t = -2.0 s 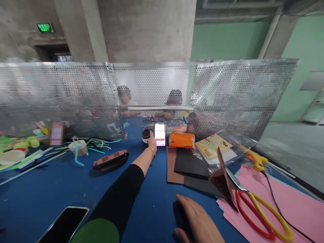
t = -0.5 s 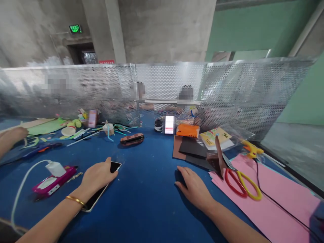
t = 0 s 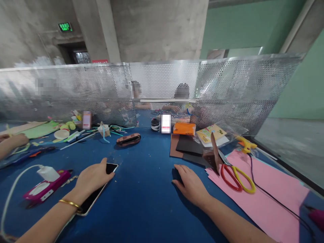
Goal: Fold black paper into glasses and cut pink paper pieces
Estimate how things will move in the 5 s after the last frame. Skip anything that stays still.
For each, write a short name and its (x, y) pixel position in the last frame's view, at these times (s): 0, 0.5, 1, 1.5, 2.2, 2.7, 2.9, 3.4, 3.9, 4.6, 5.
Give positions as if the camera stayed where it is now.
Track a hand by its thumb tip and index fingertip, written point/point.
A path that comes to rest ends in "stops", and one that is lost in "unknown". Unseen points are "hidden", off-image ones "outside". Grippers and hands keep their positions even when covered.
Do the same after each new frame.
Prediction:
pair of black paper pieces: (189, 145) (189, 145) (189, 145) (189, 145) (186, 143) (179, 139) (168, 147) (181, 153) (182, 152) (187, 156) (299, 161)
left hand: (112, 171)/(106, 161) (113, 171)/(105, 161) (113, 170)/(107, 161) (114, 169)/(106, 160) (178, 169)/(177, 160) (176, 153)/(176, 154) (180, 163)/(180, 161) (170, 160)/(173, 161) (165, 154)/(165, 154) (172, 159)/(169, 151) (176, 155)/(174, 152)
right hand: (176, 180)/(172, 166) (176, 179)/(173, 166) (175, 179)/(173, 166) (175, 180)/(173, 165) (190, 149)/(192, 143) (187, 155)/(189, 152) (181, 163)/(177, 160) (180, 161)/(178, 165) (191, 155)/(190, 155) (196, 149)/(193, 152) (298, 165)/(311, 161)

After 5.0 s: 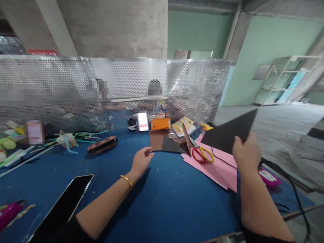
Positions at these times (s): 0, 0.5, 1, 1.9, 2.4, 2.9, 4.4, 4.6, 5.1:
black paper triangle: (171, 145) (171, 145) (160, 146) (127, 164) (131, 159) (125, 168) (148, 175) (150, 175) (153, 172)
pair of black paper pieces: (233, 134) (222, 148) (224, 153) stops
left hand: (155, 150)/(154, 148) (165, 145)/(161, 142) (155, 147)/(153, 146) (139, 158)/(138, 158) (142, 161)/(137, 163) (141, 158)/(135, 162) (151, 188)/(158, 186) (154, 187)/(157, 189) (155, 185)/(155, 190)
right hand: (232, 136)/(238, 133) (225, 149)/(237, 146) (182, 146)/(180, 142) (156, 160)/(153, 164) (162, 153)/(156, 160) (159, 154)/(159, 155) (166, 181)/(165, 183) (166, 182)/(164, 184) (164, 183)/(165, 189)

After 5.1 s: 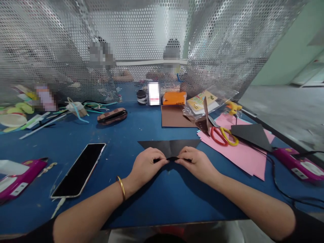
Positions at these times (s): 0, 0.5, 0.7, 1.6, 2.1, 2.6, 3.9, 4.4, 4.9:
left hand: (166, 160)/(166, 164) (166, 155)/(161, 161) (166, 155)/(161, 160) (166, 155)/(161, 159) (166, 155)/(163, 159) (169, 156)/(166, 162) (166, 156)/(164, 153) (169, 162)/(172, 156) (173, 179)/(174, 158)
right hand: (176, 159)/(177, 164) (177, 155)/(183, 161) (177, 155)/(183, 161) (177, 155)/(184, 160) (176, 153)/(182, 160) (175, 154)/(179, 162) (178, 155)/(180, 154) stops

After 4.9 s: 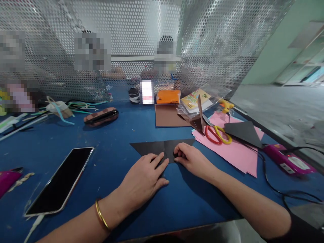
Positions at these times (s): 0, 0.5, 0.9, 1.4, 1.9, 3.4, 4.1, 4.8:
folded brown paper glasses: (198, 120) (198, 120) (198, 119) (176, 110) (175, 108) (170, 113) stops
left hand: (168, 182)/(169, 160) (172, 190)/(171, 163) (170, 190)/(171, 163) (170, 190)/(171, 164) (171, 189)/(171, 163) (157, 175)/(153, 161) (157, 168)/(159, 170) (162, 161)/(158, 168)
right hand: (177, 159)/(176, 156) (180, 150)/(179, 148) (202, 123)/(201, 126) (177, 120)/(179, 107) (174, 119)/(177, 109) (180, 168)/(173, 156) (180, 166)/(174, 170) (173, 161)/(176, 168)

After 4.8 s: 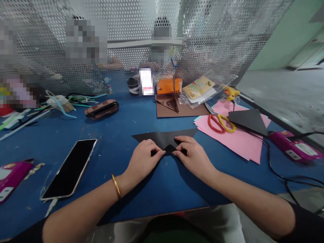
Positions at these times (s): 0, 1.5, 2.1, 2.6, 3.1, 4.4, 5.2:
black paper triangle: (167, 140) (165, 142) (165, 142) (152, 129) (142, 121) (113, 111) (128, 117)
red and yellow scissors: (218, 120) (218, 120) (218, 120) (218, 120) (212, 119) (173, 141) (167, 147)
left hand: (164, 150)/(160, 157) (167, 170)/(166, 154) (163, 164)/(162, 158) (159, 135)/(159, 141) (152, 132)/(153, 135) (127, 119)/(130, 121) (139, 126)/(143, 127)
right hand: (175, 150)/(178, 156) (175, 167)/(173, 151) (180, 153)/(180, 155) (176, 136)/(174, 129) (210, 121)/(213, 118) (162, 145)/(165, 141) (155, 153)/(158, 152)

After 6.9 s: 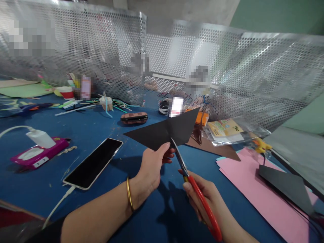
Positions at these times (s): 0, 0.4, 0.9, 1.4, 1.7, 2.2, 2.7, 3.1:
black paper triangle: (165, 132) (166, 132) (166, 131) (159, 129) (163, 131) (169, 135) (179, 144) (183, 145)
red and yellow scissors: (190, 178) (191, 178) (191, 178) (211, 183) (232, 168) (238, 181) (252, 191) (252, 191)
left hand: (170, 143)/(173, 148) (170, 142)/(172, 147) (169, 141)/(171, 146) (163, 136)/(164, 140) (165, 139)/(166, 142) (170, 144)/(170, 147) unknown
right hand: (181, 178)/(175, 174) (181, 178)/(175, 172) (182, 180)/(176, 172) (201, 186)/(197, 170) (228, 170)/(231, 166) (231, 172)/(228, 169) (188, 162)/(182, 156) (191, 160)/(190, 161)

